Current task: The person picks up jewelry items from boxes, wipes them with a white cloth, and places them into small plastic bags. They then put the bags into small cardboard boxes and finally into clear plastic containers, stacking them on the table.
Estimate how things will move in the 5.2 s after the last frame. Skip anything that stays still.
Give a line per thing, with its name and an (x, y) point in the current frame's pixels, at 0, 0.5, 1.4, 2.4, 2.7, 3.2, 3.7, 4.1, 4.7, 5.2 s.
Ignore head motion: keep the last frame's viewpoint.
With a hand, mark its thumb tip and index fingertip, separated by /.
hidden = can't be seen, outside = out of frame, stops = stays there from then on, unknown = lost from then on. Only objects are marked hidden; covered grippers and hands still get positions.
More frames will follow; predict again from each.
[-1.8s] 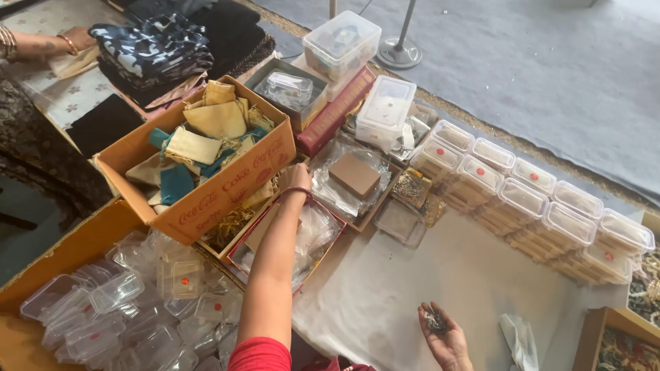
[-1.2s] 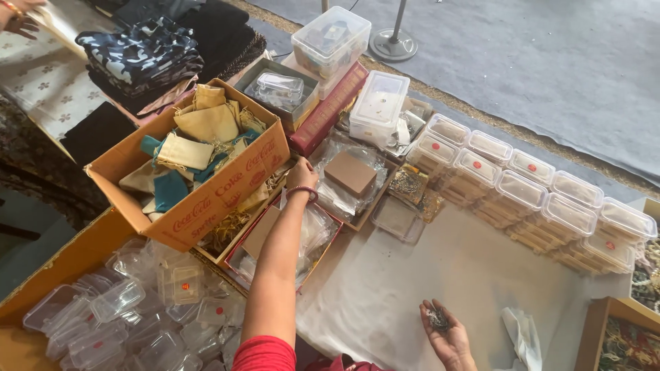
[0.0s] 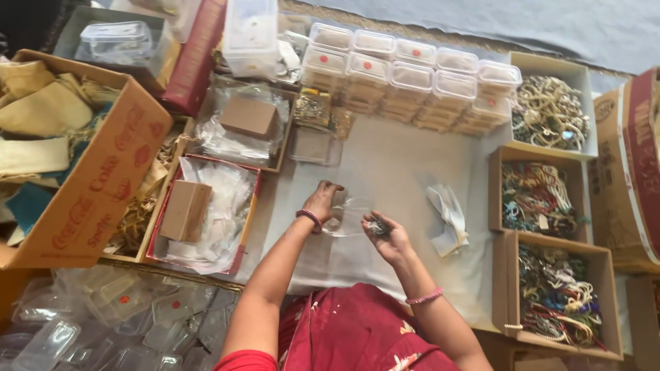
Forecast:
silver jewelry piece: (378, 226) (384, 230) (370, 240) (352, 224) (346, 218) (344, 222) (349, 224) (358, 224) (343, 224) (343, 222)
small clear plastic bag: (348, 216) (337, 210) (357, 214) (347, 219) (346, 214) (334, 216) (354, 216) (365, 214) (359, 207) (360, 211)
left hand: (326, 208)/(341, 188) (363, 235)/(354, 212) (343, 213)/(345, 213) (349, 205)/(353, 198) (352, 196)/(346, 188) (341, 216)/(346, 210) (332, 204)/(339, 203) (307, 200)/(305, 198) (342, 211)/(346, 208) (340, 208)/(346, 202)
right hand: (384, 216)/(374, 212) (390, 223)/(382, 218) (369, 227)/(367, 227) (355, 216)/(375, 180) (345, 214)/(354, 181) (365, 198)/(362, 178) (377, 198)/(379, 191) (396, 203)/(397, 203) (379, 204)/(382, 186) (380, 207)/(380, 201)

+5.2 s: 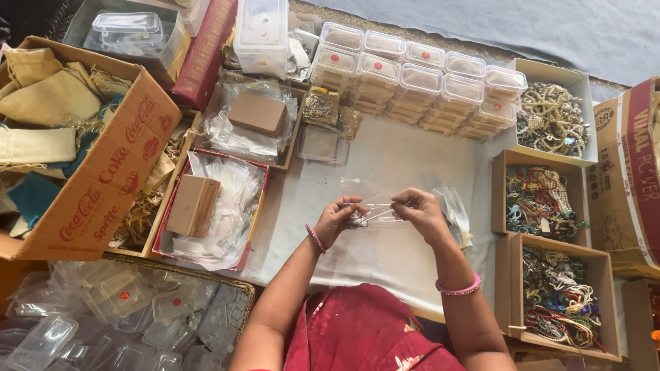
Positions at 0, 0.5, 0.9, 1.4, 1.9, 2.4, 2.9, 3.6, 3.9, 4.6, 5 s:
silver jewelry piece: (356, 220) (354, 219) (353, 210) (376, 207) (380, 214) (388, 219) (377, 227) (372, 212) (375, 217) (376, 223) (370, 218)
small clear plastic bag: (373, 209) (380, 212) (378, 199) (400, 192) (399, 198) (396, 196) (378, 216) (374, 206) (375, 211) (377, 220) (371, 215)
left hand: (353, 206)/(359, 200) (355, 208)/(359, 199) (347, 204)/(350, 199) (376, 216)/(374, 192) (375, 210)/(372, 203) (380, 217)/(373, 216) (376, 213)/(375, 212) (362, 202)/(369, 203) (376, 216)/(374, 207) (373, 215)/(372, 210) (366, 204)/(365, 206)
right hand: (395, 206)/(394, 199) (402, 206)/(398, 195) (420, 207)/(415, 184) (387, 206)/(383, 200) (396, 202)/(395, 200) (395, 200)/(393, 200) (386, 212)/(382, 208) stops

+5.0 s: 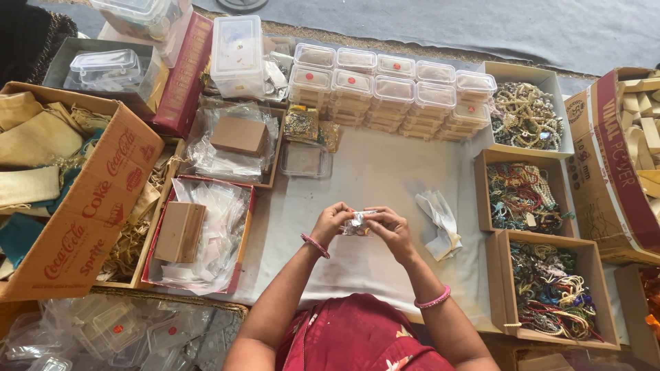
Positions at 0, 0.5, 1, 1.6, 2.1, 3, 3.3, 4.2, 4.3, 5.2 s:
silver jewelry piece: (356, 227) (365, 217) (351, 228) (374, 228) (377, 231) (374, 238) (386, 236) (365, 245) (365, 246) (360, 242)
small clear plastic bag: (357, 224) (364, 212) (350, 225) (374, 224) (377, 227) (374, 236) (387, 234) (365, 241) (365, 242) (360, 240)
beige drawstring pouch: (28, 187) (28, 187) (28, 187) (39, 179) (47, 174) (342, 205) (342, 204) (349, 209) (348, 212) (341, 214)
left hand: (351, 213)/(350, 215) (358, 227)/(361, 224) (350, 214)/(348, 213) (30, 169)/(26, 161) (37, 181)/(39, 180) (347, 227)/(351, 223) (349, 225)/(349, 220) (356, 230)/(353, 225) (353, 235)/(353, 228) (352, 230)/(352, 225)
right hand: (371, 222)/(364, 218) (377, 215)/(370, 217) (357, 230)/(356, 225) (384, 224)/(380, 223) (386, 229)/(381, 226) (384, 238)/(382, 236) (391, 238)/(392, 235) (361, 234)/(365, 229) (362, 238)/(365, 234) (361, 237)/(357, 232)

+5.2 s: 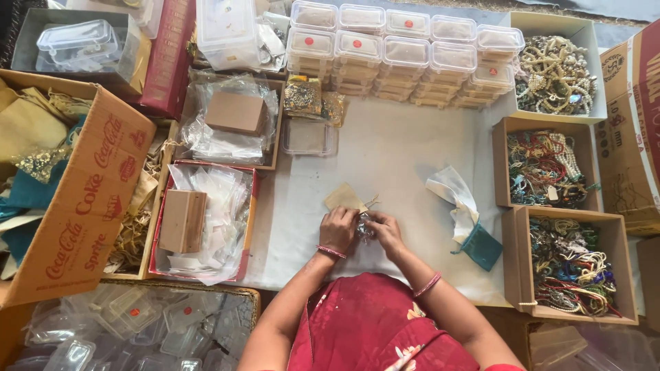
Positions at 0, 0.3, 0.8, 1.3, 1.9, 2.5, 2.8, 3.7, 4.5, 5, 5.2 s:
silver jewelry piece: (364, 227) (369, 219) (369, 220) (368, 220) (353, 219) hidden hidden hidden hidden hidden hidden
beige drawstring pouch: (344, 200) (343, 201) (348, 190) (362, 192) (361, 194) (361, 192) (360, 192) (365, 194) (365, 194) (375, 206) (373, 200)
teal drawstring pouch: (481, 247) (481, 247) (481, 247) (481, 247) (481, 247) (481, 247) (481, 247) (490, 239) (17, 146) (29, 150) (29, 150)
left hand: (356, 217)/(356, 211) (356, 220)/(356, 215) (362, 223)/(363, 213) (349, 214)/(347, 206) (346, 209)/(347, 204) (348, 213)/(349, 207) (347, 214)/(347, 209) (363, 213)/(361, 191) (129, 135)/(81, 119) (363, 217)/(364, 210) (358, 203)/(358, 197)
right hand: (365, 222)/(361, 216) (363, 217)/(371, 209) (362, 217)/(360, 205) (365, 225)/(379, 212) (363, 221)/(360, 216) (366, 206)/(361, 199) (364, 204)/(361, 198) (486, 254)/(496, 243) (383, 223)/(381, 214) (379, 208)/(381, 195) (382, 211)/(384, 197)

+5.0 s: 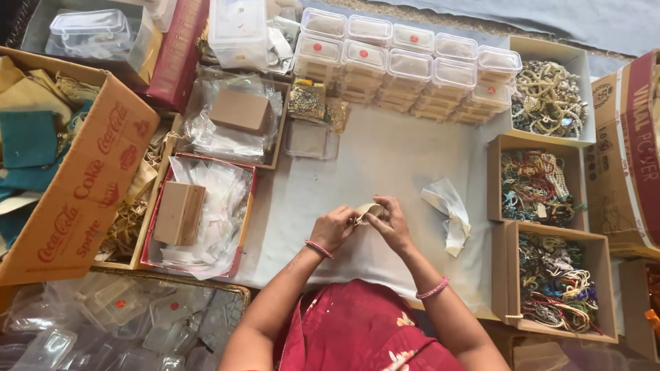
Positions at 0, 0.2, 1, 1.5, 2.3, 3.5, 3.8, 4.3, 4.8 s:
beige drawstring pouch: (368, 213) (367, 207) (360, 203) (359, 206) (361, 207) (351, 219) (372, 206) (370, 204) (377, 206)
left hand: (356, 223)/(357, 217) (352, 209)/(352, 204) (357, 216)/(355, 213) (353, 231)/(352, 222) (360, 223)/(357, 212) (338, 221)/(334, 209) (136, 278)/(108, 290) (233, 328)/(196, 332) (153, 309)/(120, 272)
right hand: (372, 215)/(374, 202) (375, 219)/(378, 205) (362, 217)/(361, 213) (362, 231)/(362, 226) (363, 223)/(363, 220) (357, 226)/(352, 208) (373, 210)/(371, 195) (371, 207)/(369, 191) (380, 209)/(379, 192)

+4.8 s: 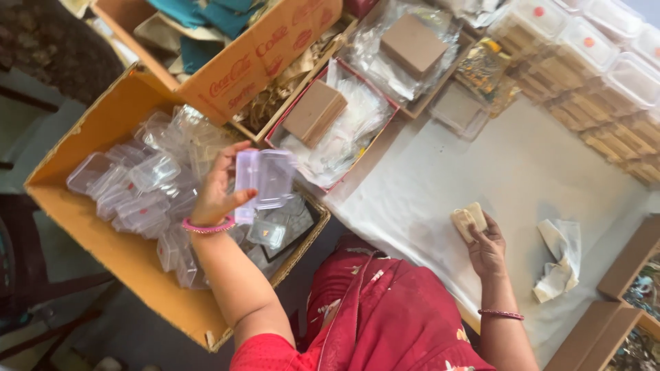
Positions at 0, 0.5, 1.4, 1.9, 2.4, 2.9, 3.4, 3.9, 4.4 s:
beige drawstring pouch: (469, 221) (507, 231) (458, 213) (461, 218) (459, 217) (456, 217) (462, 213) (470, 214) (474, 211)
clear plastic hinged container: (263, 183) (464, 190) (463, 208) (460, 216) (457, 217) (455, 216) (461, 214) (468, 214) (473, 210)
left hand: (259, 188)/(246, 143) (459, 209)/(453, 180) (443, 226)/(440, 216) (447, 235)/(447, 177) (439, 233)/(452, 207) (437, 229)/(454, 209) (441, 219)/(456, 197) (452, 213)/(465, 195) (454, 210)/(466, 194)
right hand: (473, 225)/(481, 209) (506, 235)/(522, 231) (445, 238)/(454, 225) (488, 217)/(499, 210) (455, 239)/(463, 231) (455, 239)/(471, 222) (466, 235)/(479, 219) (472, 230)/(498, 206) (477, 226)/(489, 211)

